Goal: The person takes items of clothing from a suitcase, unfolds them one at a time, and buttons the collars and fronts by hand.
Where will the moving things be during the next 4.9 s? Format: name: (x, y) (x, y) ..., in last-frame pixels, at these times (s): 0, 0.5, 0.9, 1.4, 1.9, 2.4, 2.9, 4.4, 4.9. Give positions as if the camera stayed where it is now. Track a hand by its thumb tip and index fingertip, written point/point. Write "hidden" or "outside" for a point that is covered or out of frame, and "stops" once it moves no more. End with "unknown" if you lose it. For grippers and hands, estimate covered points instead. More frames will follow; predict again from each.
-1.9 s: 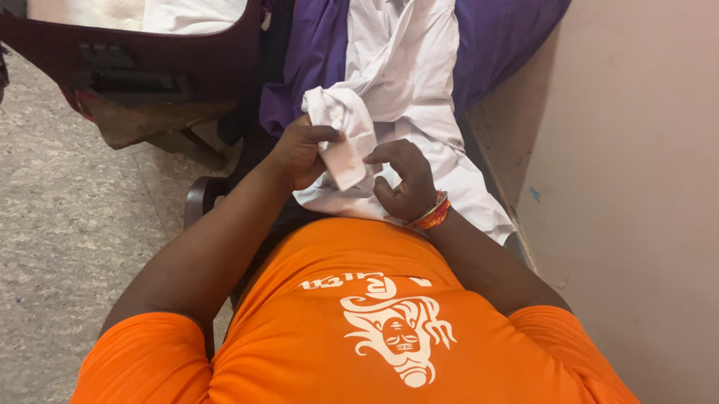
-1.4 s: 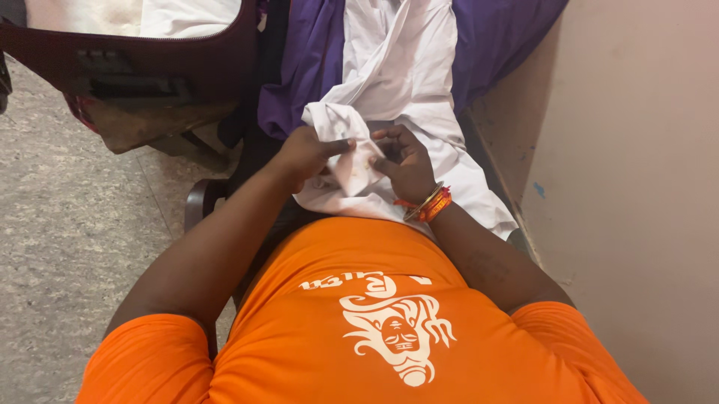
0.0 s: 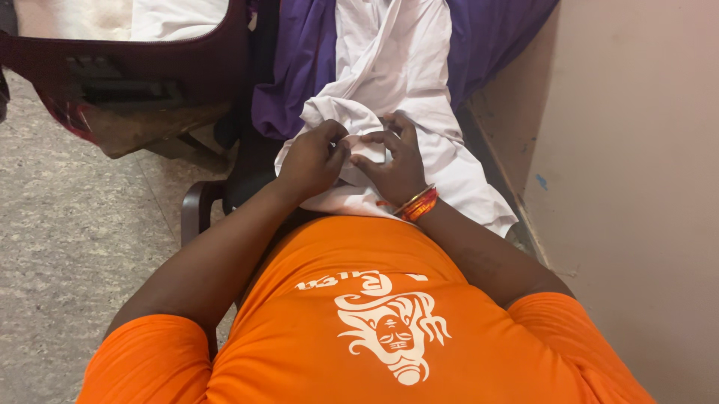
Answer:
left hand: (347, 145)/(344, 137) (361, 159)/(355, 151) (355, 144)/(352, 140) (332, 137)/(336, 115) (345, 156)/(327, 152) (356, 148)/(348, 143) (355, 142)/(352, 140) (337, 127)/(340, 124) (330, 138)/(319, 104)
right hand: (356, 160)/(367, 141) (366, 156)/(368, 149) (365, 153)/(363, 144) (371, 147)/(369, 135) (381, 144)/(392, 141) (358, 152)/(368, 142) (363, 146)/(364, 142) (361, 153)/(366, 124) (510, 78)/(507, 67)

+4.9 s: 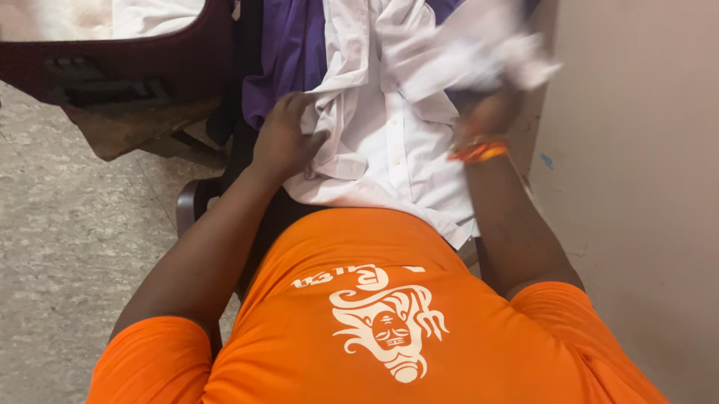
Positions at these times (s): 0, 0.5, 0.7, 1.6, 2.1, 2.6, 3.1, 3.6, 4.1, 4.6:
white button-up shirt: (388, 107) (368, 104) (366, 102) (373, 106) (370, 101) (369, 99) (378, 95) stops
left hand: (326, 132)/(314, 98) (229, 74)/(227, 70) (222, 74)/(214, 68) (360, 185)/(336, 189) (363, 188)/(361, 187) (372, 151)/(359, 138) (349, 135)/(348, 130) (360, 146)/(354, 138) (358, 140)/(356, 138) (337, 132)/(345, 135)
right hand: (510, 64)/(508, 53) (392, 127)/(401, 114) (395, 122)/(405, 114) (408, 106)/(419, 105) (391, 146)/(398, 135) (385, 135)/(378, 137) (377, 136)/(371, 133) (369, 137)/(366, 138) (373, 132)/(366, 136) (393, 127)/(390, 136)

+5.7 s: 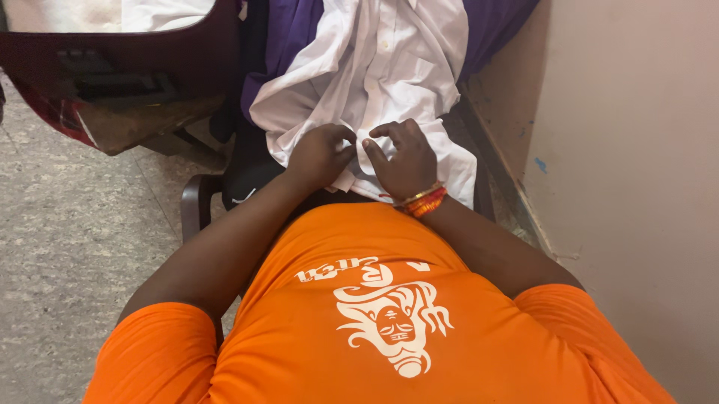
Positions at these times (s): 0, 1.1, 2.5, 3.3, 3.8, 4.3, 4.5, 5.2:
right hand: (368, 145)/(377, 139) (372, 139)/(370, 140) (400, 139)/(398, 105) (375, 140)/(373, 140) (365, 141)/(363, 147) (366, 142)/(366, 144) (366, 143)/(366, 145) (363, 147)/(360, 149)

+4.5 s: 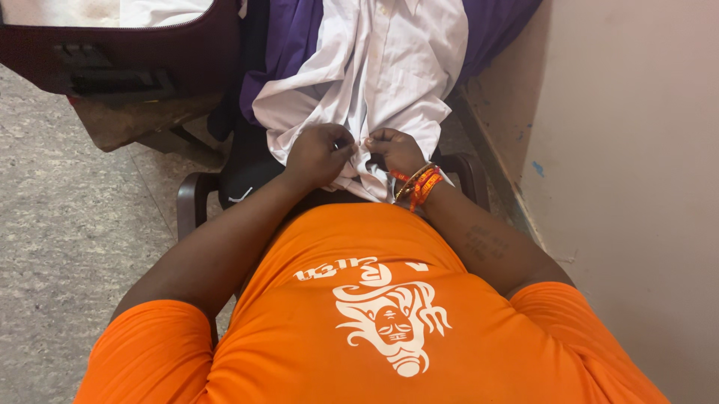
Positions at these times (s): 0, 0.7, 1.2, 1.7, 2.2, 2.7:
left hand: (354, 148)/(350, 146) (352, 149)/(348, 143) (351, 153)/(350, 150) (354, 154)/(356, 153) (348, 138)/(346, 138) (361, 162)/(360, 155)
right hand: (367, 141)/(366, 143) (364, 145)/(360, 148) (362, 153)/(362, 151) (363, 153)/(362, 154) (385, 147)/(382, 149) (388, 134)/(397, 119)

